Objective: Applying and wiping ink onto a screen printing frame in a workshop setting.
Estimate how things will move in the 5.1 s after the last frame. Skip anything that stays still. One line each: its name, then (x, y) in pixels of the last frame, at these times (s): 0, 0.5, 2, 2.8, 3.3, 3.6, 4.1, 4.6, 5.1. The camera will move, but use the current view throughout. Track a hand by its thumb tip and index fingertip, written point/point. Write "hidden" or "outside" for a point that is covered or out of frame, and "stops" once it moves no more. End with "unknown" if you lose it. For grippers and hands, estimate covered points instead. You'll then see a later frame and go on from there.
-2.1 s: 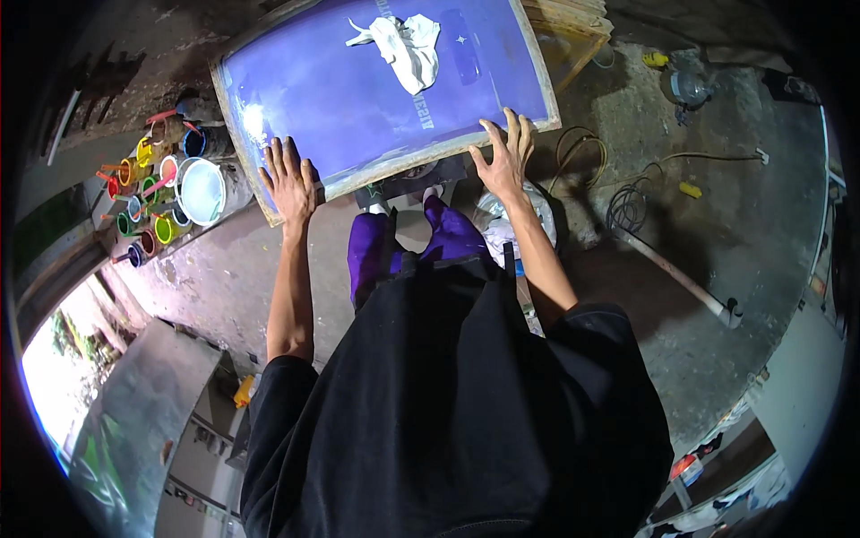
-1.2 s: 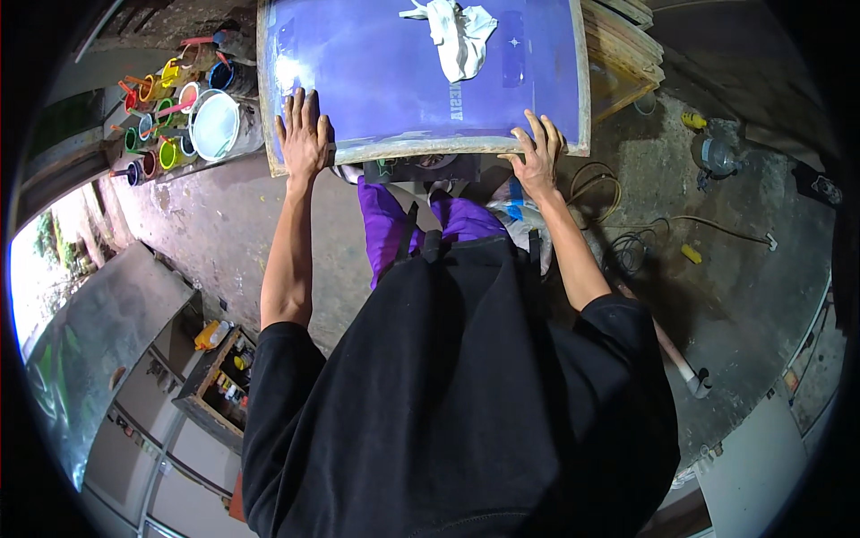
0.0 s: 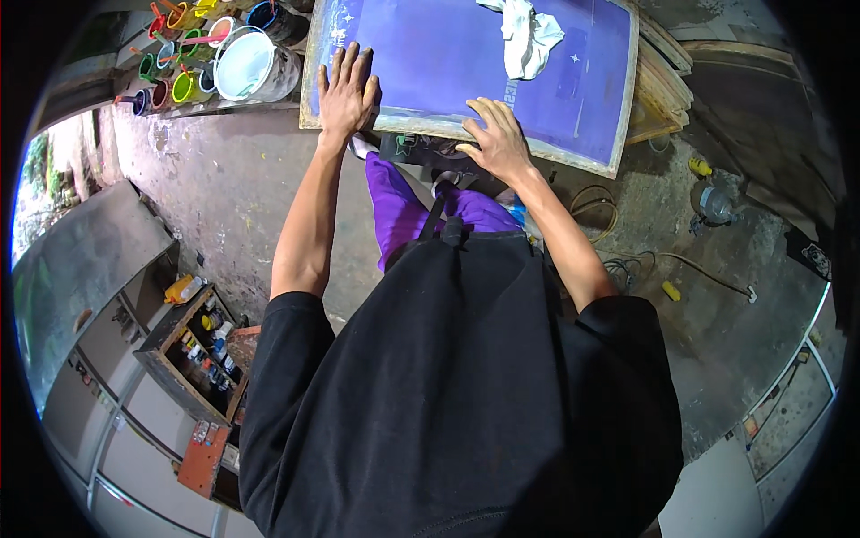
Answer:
right hand: (462, 142)/(467, 121) (471, 138)/(469, 128) (472, 138)/(479, 117) (478, 148)/(490, 120) (501, 153)/(509, 133) (507, 153)/(529, 131) (530, 161)/(564, 143) (526, 159)/(548, 137) (528, 158)/(548, 136)

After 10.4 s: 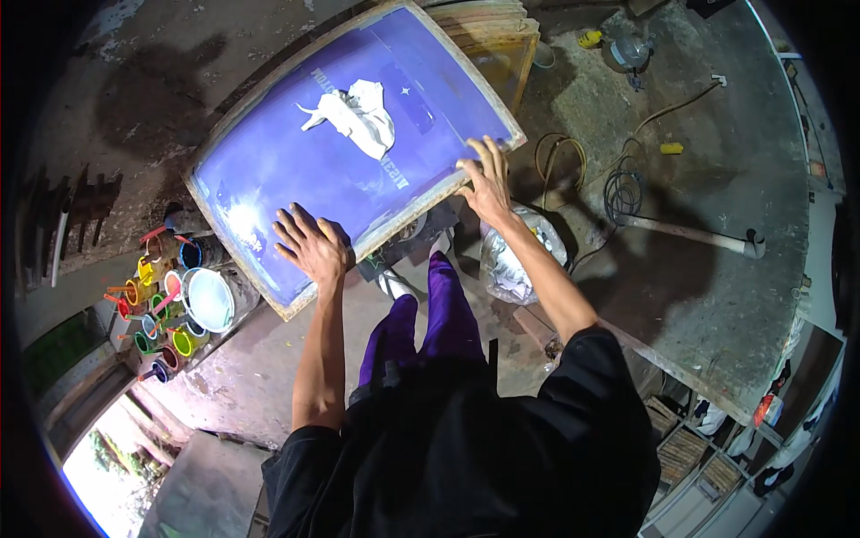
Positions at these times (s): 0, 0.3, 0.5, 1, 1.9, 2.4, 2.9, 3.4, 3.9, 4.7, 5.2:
clear tape strip with purple stains: hidden hidden hidden hidden hidden hidden (461, 161) (454, 178) (432, 205) (410, 232) (408, 210)
right hand: (462, 185)/(454, 164) (462, 187)/(455, 159) (462, 188)/(454, 160) (461, 176)/(458, 156) (460, 163)/(456, 156) (465, 169)/(464, 155) (459, 170)/(454, 165) (454, 185)/(452, 180) (443, 222)/(441, 217) (410, 264)/(412, 251) (409, 220)/(412, 204)

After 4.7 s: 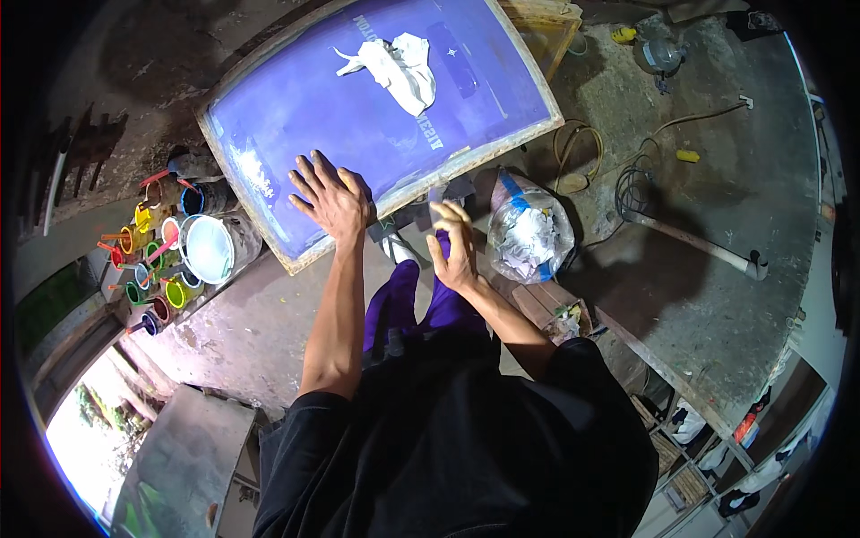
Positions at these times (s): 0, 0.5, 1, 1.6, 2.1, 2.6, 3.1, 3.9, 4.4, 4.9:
clear tape strip with purple stains: (437, 196) (437, 174) (467, 203) (580, 277) (572, 342) (592, 354) (589, 364) hidden hidden hidden
left hand: (342, 171)/(312, 154) (343, 169)/(314, 152) (344, 167)/(315, 150) (339, 158)/(310, 141) (574, 355)/(589, 332) (593, 359)/(593, 355) (585, 364)/(585, 360) (375, 329)/(368, 320) (347, 325)/(340, 319) (301, 221)/(258, 234)
right hand: (432, 230)/(438, 217) (436, 185)/(444, 168) (463, 224)/(463, 211) (586, 277)/(587, 276) (577, 334)/(574, 333) (591, 362)/(597, 350) (591, 371)/(599, 370) (587, 341)/(584, 345) (574, 300)/(579, 297) (378, 215)/(369, 195)

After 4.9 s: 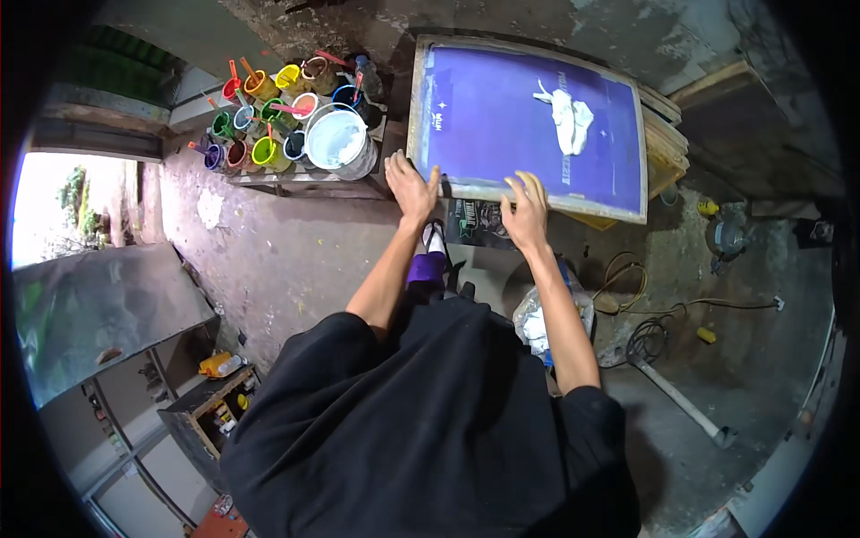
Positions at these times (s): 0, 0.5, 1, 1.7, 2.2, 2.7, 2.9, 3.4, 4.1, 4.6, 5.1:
left hand: (436, 168)/(399, 151) (463, 172)/(413, 147) stops
right hand: (505, 198)/(510, 180) (439, 150)/(443, 125) (439, 149)/(446, 125) (441, 151)/(442, 124) (441, 151)/(445, 125) (442, 151)/(444, 125) (443, 151)/(448, 121) (441, 152)/(444, 122) (440, 152)/(441, 123) (439, 150)/(439, 124) (441, 150)/(442, 138)

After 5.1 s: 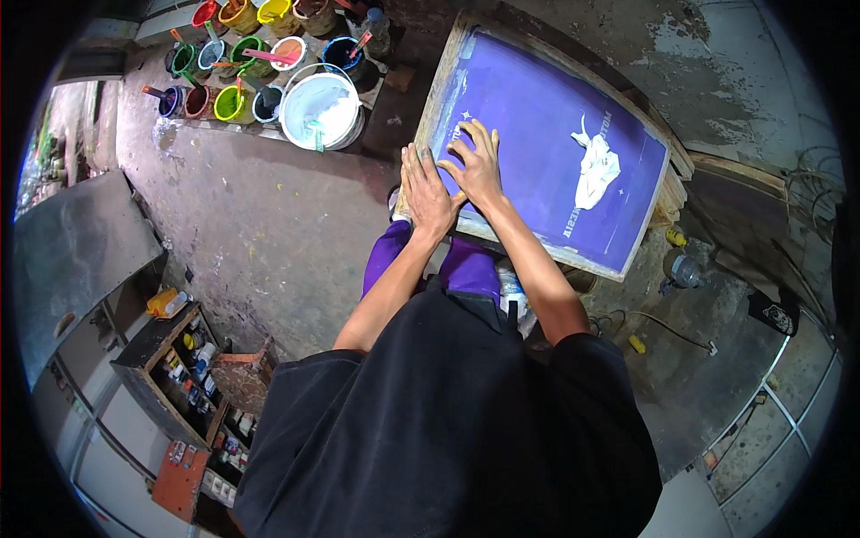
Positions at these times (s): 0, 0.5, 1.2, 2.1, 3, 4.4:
small clear tape piece with ink marks: (456, 134) (456, 134) (456, 134) (459, 133) (479, 120) (481, 82)
right hand: (447, 158)/(452, 144) (449, 159)/(450, 152) (452, 153)/(458, 138) (458, 146)/(461, 132) (497, 113)/(498, 113) (479, 84)/(485, 83)

